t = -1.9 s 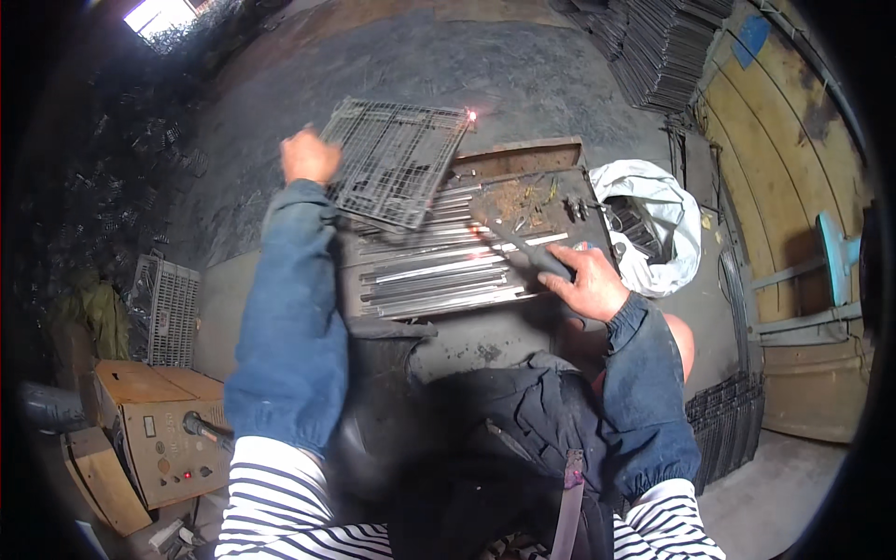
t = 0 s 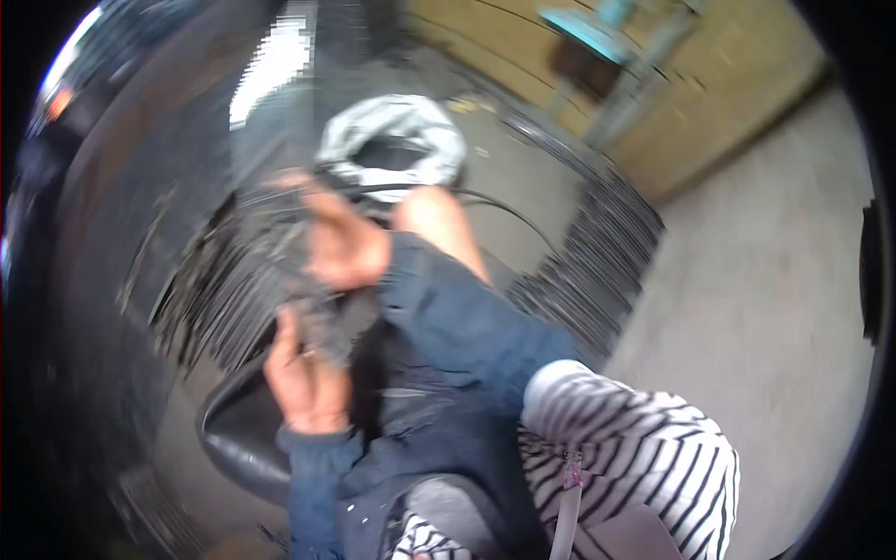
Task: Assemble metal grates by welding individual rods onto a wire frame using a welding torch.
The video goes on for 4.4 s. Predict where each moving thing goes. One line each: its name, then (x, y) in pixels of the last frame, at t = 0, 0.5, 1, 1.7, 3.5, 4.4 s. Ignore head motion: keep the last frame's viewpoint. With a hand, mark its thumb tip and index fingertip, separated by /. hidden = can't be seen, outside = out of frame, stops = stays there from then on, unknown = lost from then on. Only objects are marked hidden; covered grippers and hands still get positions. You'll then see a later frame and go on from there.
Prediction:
wire mesh grate with rods: (287, 161) (578, 143) (595, 235) hidden hidden hidden
left hand: (283, 310)/(299, 288) (278, 273)/(298, 262) (152, 332)/(145, 317) (155, 324)/(160, 334) (161, 321)/(165, 326) (163, 319)/(166, 325)
right hand: (317, 257)/(296, 195) (556, 187)/(570, 141) (625, 204)/(625, 178) (282, 292)/(269, 295) (252, 264)/(238, 262) (191, 216)/(179, 203)

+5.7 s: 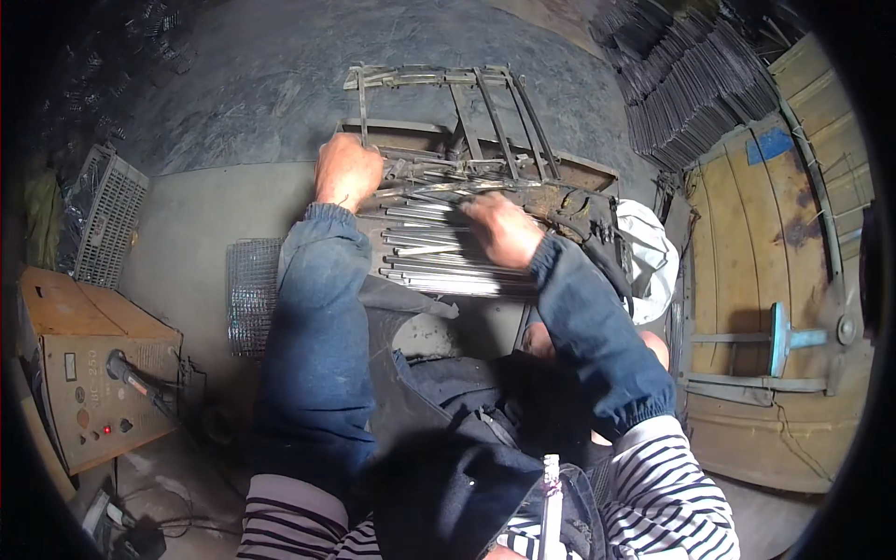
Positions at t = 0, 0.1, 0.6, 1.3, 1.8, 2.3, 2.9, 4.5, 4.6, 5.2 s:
metal rod: hidden hidden (455, 154) (459, 122) (450, 123) stops
metal rod: hidden hidden hidden hidden hidden hidden (434, 93) (409, 121) stops
shiny wire mesh panel: (256, 297) (256, 297) (256, 297) (256, 297) (256, 297) (256, 297) (256, 297) (235, 323) (279, 303) (132, 220)
left hand: (368, 150)/(359, 152) (375, 147)/(366, 150) (370, 153)/(361, 155) (379, 152)/(369, 155) (378, 151)/(369, 152) (377, 153)/(371, 157) (386, 152)/(371, 158) (229, 388)/(237, 392) (269, 358)/(267, 363) (83, 292)/(92, 292)
right hand: (485, 232)/(463, 209) (488, 227)/(472, 205) (507, 207)/(490, 176) (450, 123)/(452, 109) (493, 241)/(483, 223) (515, 251)/(491, 229) (457, 116)/(453, 112) (566, 244)/(567, 224) (587, 259)/(588, 239) (551, 244)/(553, 201)

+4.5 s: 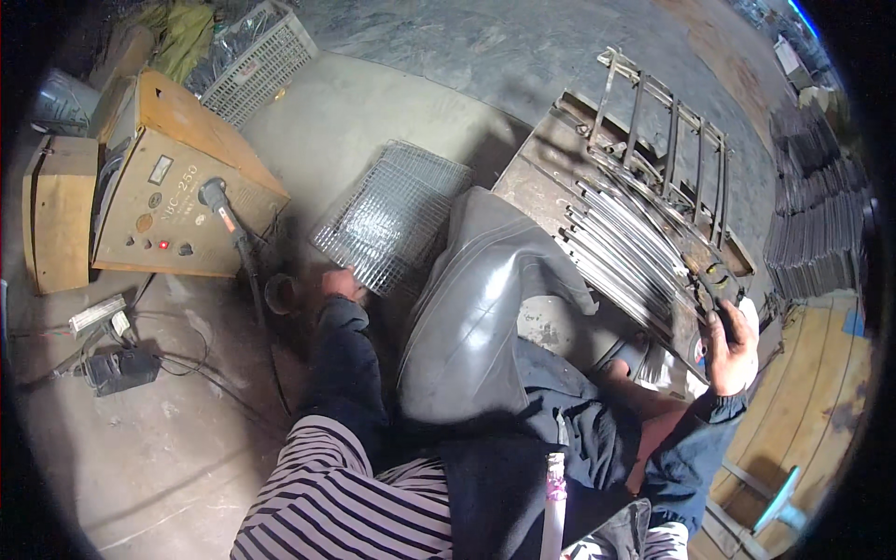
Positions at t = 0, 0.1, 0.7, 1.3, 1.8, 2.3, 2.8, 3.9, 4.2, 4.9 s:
welding torch: (714, 297) (714, 297) hidden hidden hidden (768, 366) (746, 367) (749, 358) (745, 362) (740, 343)
metal frame jig: (658, 147) (658, 147) (658, 147) (658, 147) (681, 178) (673, 175) (677, 172) (673, 169) stops
shiny wire mesh panel: (389, 217) (437, 225) (378, 73) (708, 178) (714, 185) (711, 192) (716, 200) (712, 196) (712, 203) (706, 198)
left hand: (347, 265)/(349, 272) (399, 263)/(393, 267) (298, 98)/(301, 106) (615, 96)/(607, 97) (653, 130)/(638, 103) (690, 237)/(704, 218) (687, 235)/(705, 215) (682, 229)/(700, 211) (682, 227)/(697, 204) (676, 227)/(693, 207)
right hand: (714, 318)/(723, 304) (722, 340)/(731, 325) (714, 307)/(734, 275) (722, 258)/(743, 237) (738, 292)/(753, 277) (738, 378)/(748, 361) (710, 364)/(719, 348) (712, 353)/(718, 340) (706, 358)/(721, 338) (702, 337)/(714, 318)

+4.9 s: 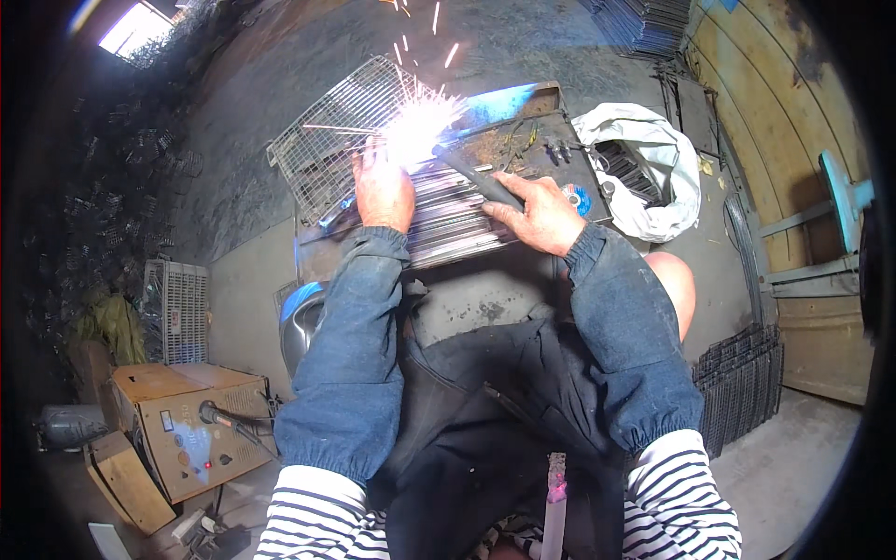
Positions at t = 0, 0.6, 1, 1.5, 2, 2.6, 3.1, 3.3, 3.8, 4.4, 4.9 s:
welding torch: (483, 182) (479, 186) (453, 198) (452, 200) (447, 208) (424, 224) (426, 225) (426, 228) (429, 227) (441, 215) (545, 155)
metal frame jig: (357, 146) (364, 140) (360, 142) (362, 141) (358, 139) (358, 140) (360, 140) (356, 142) (357, 141) (356, 140) (373, 131)
shiny wire mesh panel: (357, 139) (364, 133) (360, 135) (361, 134) (357, 131) (358, 132) (359, 133) (355, 135) (357, 133) (355, 133) (372, 123)
left hand: (396, 169)/(392, 140) (381, 183)/(367, 155) (365, 184)/(360, 158) (371, 188)/(365, 159) (347, 210)/(338, 183) (343, 215)/(331, 180) (352, 219)/(342, 193) (347, 216)/(331, 181) (345, 208)/(333, 181) (347, 208)/(333, 181) (408, 159)/(396, 142)
right hand: (490, 210)/(494, 180) (492, 214)/(494, 182) (466, 229)/(472, 195) (464, 227)/(469, 199) (464, 238)/(464, 203) (442, 250)/(440, 218) (443, 249)/(437, 219) (439, 252)/(434, 219) (440, 250)/(436, 220) (450, 240)/(448, 205) (552, 194)/(561, 161)

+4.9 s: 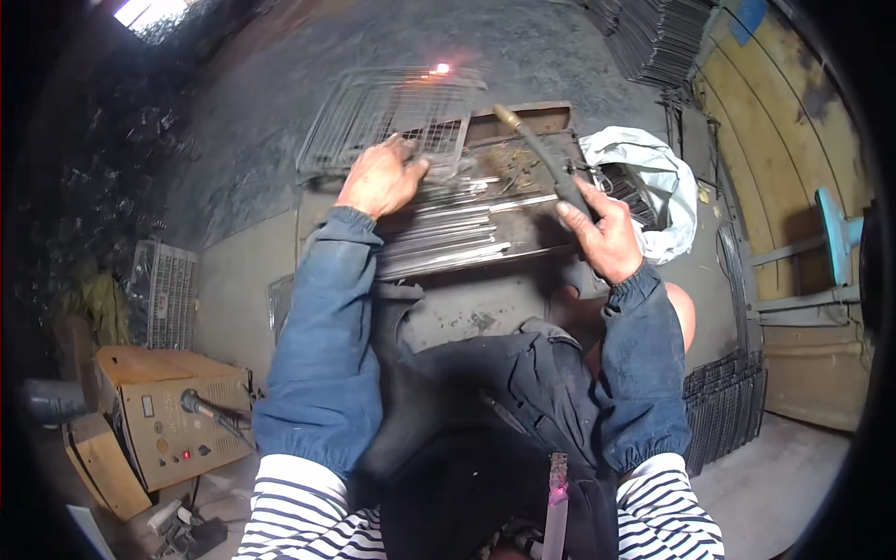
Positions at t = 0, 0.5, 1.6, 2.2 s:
welding torch: (557, 172) (518, 190) (516, 192) (489, 183)
left hand: (422, 162)/(411, 144) (442, 155)/(436, 122) (410, 161)/(399, 129) (396, 170)/(392, 143)
right hand: (562, 210)/(571, 180) (524, 220)/(535, 191) (522, 219)/(529, 191) (495, 208)/(505, 181)

